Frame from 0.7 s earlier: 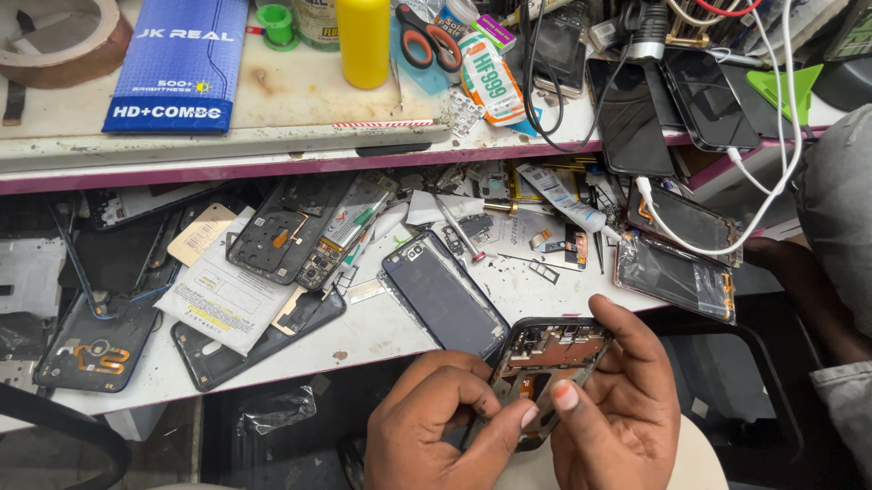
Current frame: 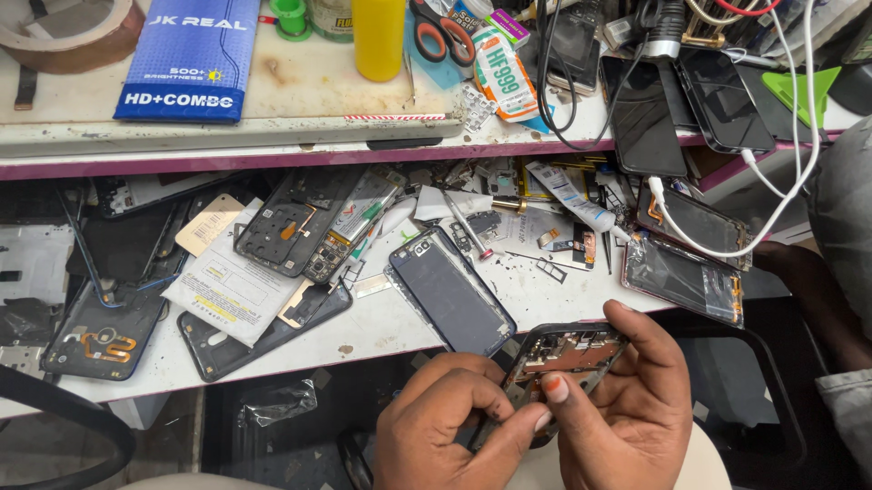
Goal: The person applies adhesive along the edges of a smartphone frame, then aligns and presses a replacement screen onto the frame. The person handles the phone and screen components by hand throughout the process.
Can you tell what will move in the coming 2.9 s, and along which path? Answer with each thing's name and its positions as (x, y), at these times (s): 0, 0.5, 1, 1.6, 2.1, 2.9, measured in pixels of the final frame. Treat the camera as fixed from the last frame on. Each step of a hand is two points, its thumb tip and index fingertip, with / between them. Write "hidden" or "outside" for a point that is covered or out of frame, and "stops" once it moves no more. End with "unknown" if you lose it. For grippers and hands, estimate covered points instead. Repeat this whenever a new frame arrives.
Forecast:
smartphone frame with copper-colored interior: (559, 370) (558, 370) (556, 370) (558, 371) (559, 377) (570, 392)
left hand: (538, 418)/(502, 418) (538, 418)/(502, 421) (534, 419)/(500, 419) (537, 420)/(502, 420) (531, 404)/(489, 403) (526, 413)/(510, 385)
right hand: (556, 375)/(615, 308) (560, 375)/(618, 305) (554, 375)/(615, 306) (555, 375)/(619, 303) (554, 381)/(625, 302) (547, 422)/(667, 329)

